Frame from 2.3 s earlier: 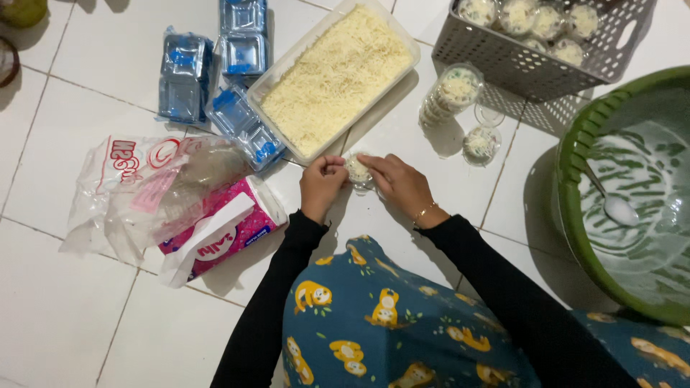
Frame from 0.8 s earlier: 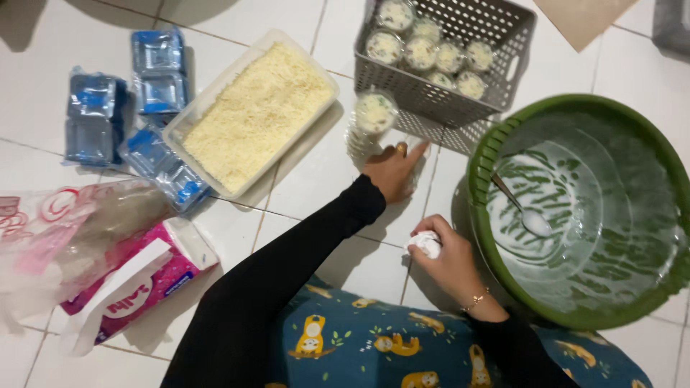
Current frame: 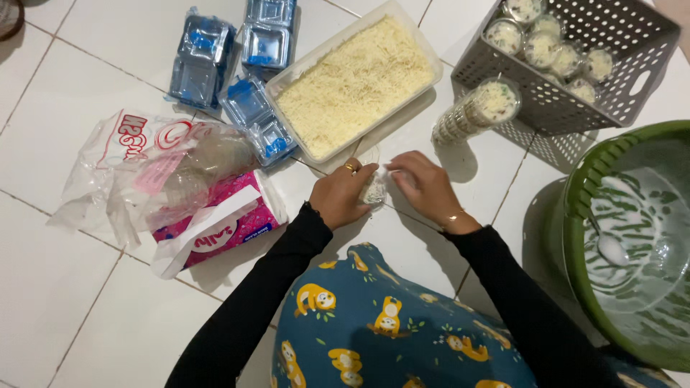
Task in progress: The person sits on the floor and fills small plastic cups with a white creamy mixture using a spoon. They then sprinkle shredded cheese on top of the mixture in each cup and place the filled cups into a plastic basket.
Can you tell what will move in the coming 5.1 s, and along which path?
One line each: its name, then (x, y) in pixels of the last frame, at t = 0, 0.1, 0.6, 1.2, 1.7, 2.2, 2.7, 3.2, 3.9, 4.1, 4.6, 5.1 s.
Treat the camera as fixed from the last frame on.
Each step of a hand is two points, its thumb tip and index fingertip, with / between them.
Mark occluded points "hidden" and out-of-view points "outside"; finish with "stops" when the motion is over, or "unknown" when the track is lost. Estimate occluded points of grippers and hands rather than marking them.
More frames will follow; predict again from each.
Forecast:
clear round cup lid: (367, 154) (367, 154) (367, 154) (367, 154) (367, 154) (367, 154) (367, 154) (367, 154) (367, 154) (367, 154) (366, 195) (368, 190)
crumpled white tissue: (385, 176) (390, 178) (417, 192) (449, 208) stops
left hand: (366, 210)/(375, 167) (366, 213)/(375, 169) (361, 204)/(366, 174) (368, 206)/(364, 185) (356, 211)/(338, 209) (349, 205)/(334, 200) (347, 206)/(333, 203) (351, 208)/(336, 204) (340, 201)/(340, 203) (338, 212)/(344, 195) (345, 208)/(352, 188) (353, 198)/(353, 185)
right hand: (393, 174)/(388, 169) (387, 177)/(382, 171) (425, 203)/(421, 198) (400, 219)/(376, 205) (385, 93)/(378, 77) (380, 85)/(381, 88) (377, 73)/(372, 73) (365, 192)/(358, 185) (373, 94)/(372, 95) (383, 126)/(388, 127) (378, 210)/(386, 198) (374, 203)/(388, 190)

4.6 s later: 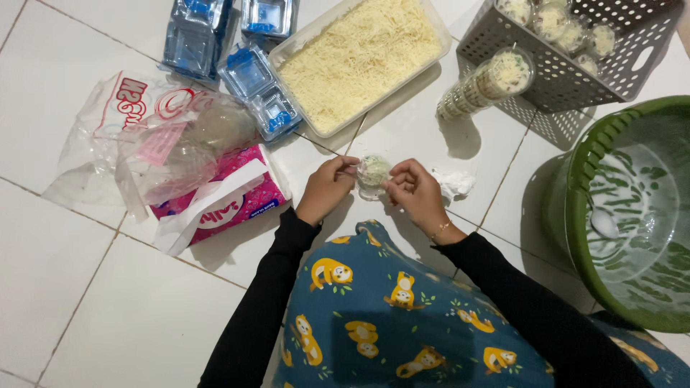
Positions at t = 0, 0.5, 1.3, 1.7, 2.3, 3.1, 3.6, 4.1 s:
small plastic cup with cheese topping: (373, 175) (374, 170) (372, 170) (387, 170) (557, 48) (536, 64) outside outside
clear round cup lid: (373, 170) (375, 166) (372, 166) (386, 167) (555, 45) (528, 65) outside outside
stack of filled plastic cups: (482, 87) (482, 87) (482, 87) (482, 87) (482, 87) (503, 84) outside outside
left hand: (353, 183)/(359, 163) (360, 174)/(360, 161) (360, 177)/(361, 160) (350, 164)/(360, 164) (356, 187)/(355, 180) (358, 190)/(354, 184) (352, 196)/(348, 190) unknown
right hand: (385, 186)/(392, 174) (381, 178)/(395, 165) (379, 176)/(376, 158) (400, 175)/(403, 160) (578, 56)/(584, 42) (538, 62)/(511, 60) outside outside

